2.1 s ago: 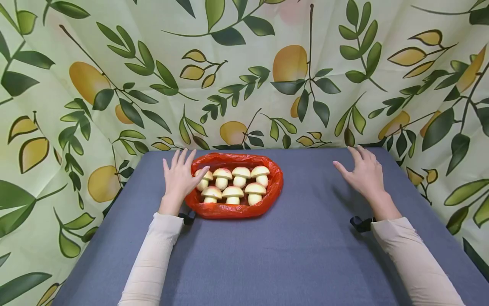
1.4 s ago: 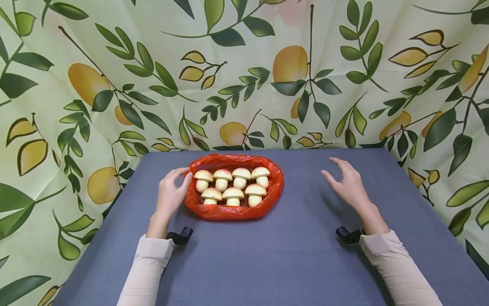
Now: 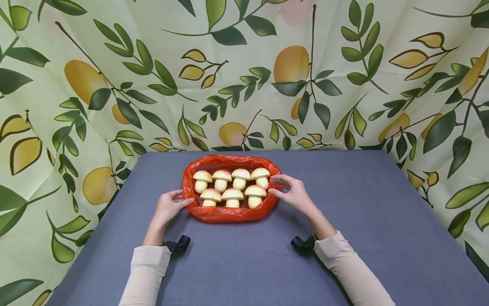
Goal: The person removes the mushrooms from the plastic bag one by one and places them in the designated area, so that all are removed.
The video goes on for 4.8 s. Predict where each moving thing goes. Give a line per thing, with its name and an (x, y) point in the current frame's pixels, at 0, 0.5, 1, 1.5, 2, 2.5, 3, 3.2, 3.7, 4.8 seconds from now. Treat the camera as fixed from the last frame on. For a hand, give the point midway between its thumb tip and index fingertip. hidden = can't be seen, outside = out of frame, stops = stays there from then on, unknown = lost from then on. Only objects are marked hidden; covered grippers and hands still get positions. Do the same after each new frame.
cream toy mushroom: (255, 195) (255, 195) (253, 196) (253, 197) (256, 193) (261, 187) (275, 182) (279, 181) (290, 179) (297, 175)
right hand: (272, 186) (258, 190) (255, 194) (255, 194) (258, 189) (264, 182) (277, 178) (282, 177) (293, 174) (301, 170)

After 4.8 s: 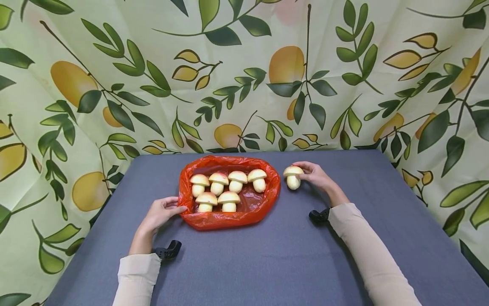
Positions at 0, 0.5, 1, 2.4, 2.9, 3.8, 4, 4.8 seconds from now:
right hand: (297, 171) (297, 171) (297, 170) (295, 162) (278, 176) (246, 191) (242, 193) (232, 199)

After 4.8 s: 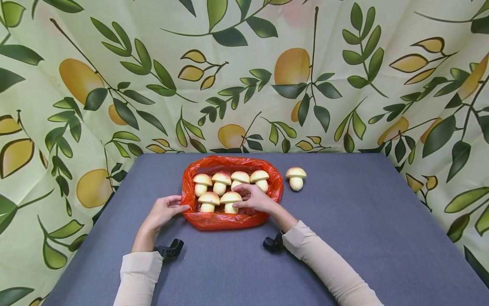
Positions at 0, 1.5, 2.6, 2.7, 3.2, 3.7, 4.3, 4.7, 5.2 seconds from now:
cream toy mushroom: (231, 202) (233, 201) (246, 193) (248, 192) (260, 189) (272, 190) (289, 187) (298, 185) (311, 181)
right hand: (234, 199) (236, 198) (248, 188) (251, 187) (264, 184) (276, 184) (294, 183) (303, 181) (315, 177)

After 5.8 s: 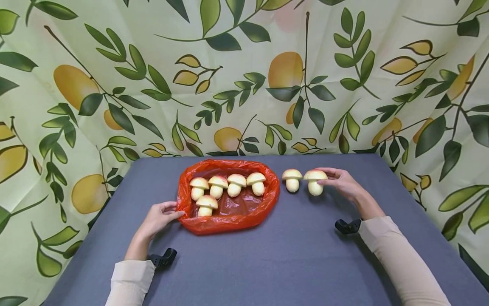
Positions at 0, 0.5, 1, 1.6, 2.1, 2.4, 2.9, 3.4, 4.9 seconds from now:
right hand: (319, 177) (321, 176) (320, 175) (317, 174) (317, 175) (317, 174) (321, 169) (321, 164) (291, 184)

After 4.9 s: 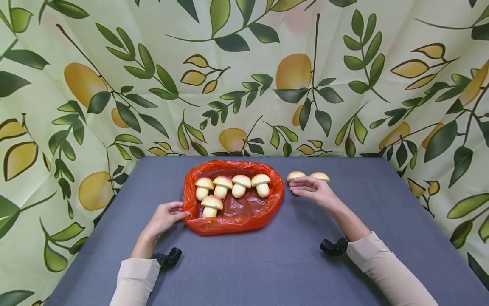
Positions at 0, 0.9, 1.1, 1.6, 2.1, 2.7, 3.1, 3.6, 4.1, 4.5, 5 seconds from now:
right hand: (296, 187) (269, 197) (265, 197) (251, 198) (237, 199) (223, 200) (217, 203) (212, 207) (213, 206) (214, 203) (219, 198)

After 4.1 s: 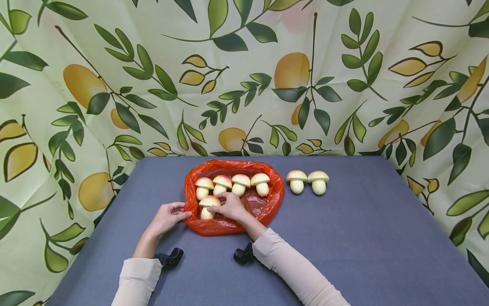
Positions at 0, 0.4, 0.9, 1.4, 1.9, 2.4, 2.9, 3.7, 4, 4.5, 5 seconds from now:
cream toy mushroom: (209, 207) (210, 204) (215, 201) (222, 203) (237, 200) (252, 196) (267, 195) (288, 193) (296, 191) (313, 186) (326, 184)
right hand: (213, 205) (214, 203) (219, 197) (226, 199) (242, 196) (257, 192) (272, 191) (293, 189) (302, 186) (319, 181) (332, 179)

